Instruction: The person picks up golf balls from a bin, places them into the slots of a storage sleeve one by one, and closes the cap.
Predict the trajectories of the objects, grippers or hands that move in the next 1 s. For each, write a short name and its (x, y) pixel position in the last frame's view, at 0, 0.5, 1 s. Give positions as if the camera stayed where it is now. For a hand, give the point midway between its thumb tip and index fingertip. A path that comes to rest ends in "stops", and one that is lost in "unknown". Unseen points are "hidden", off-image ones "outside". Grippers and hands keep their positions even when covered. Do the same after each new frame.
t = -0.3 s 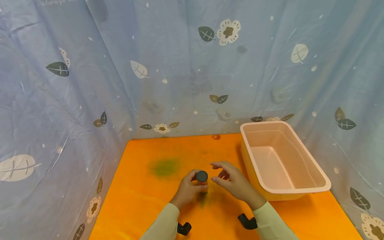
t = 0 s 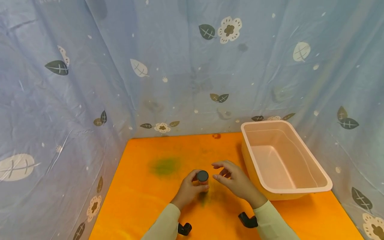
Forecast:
right hand: (213, 171) (207, 172) (205, 175)

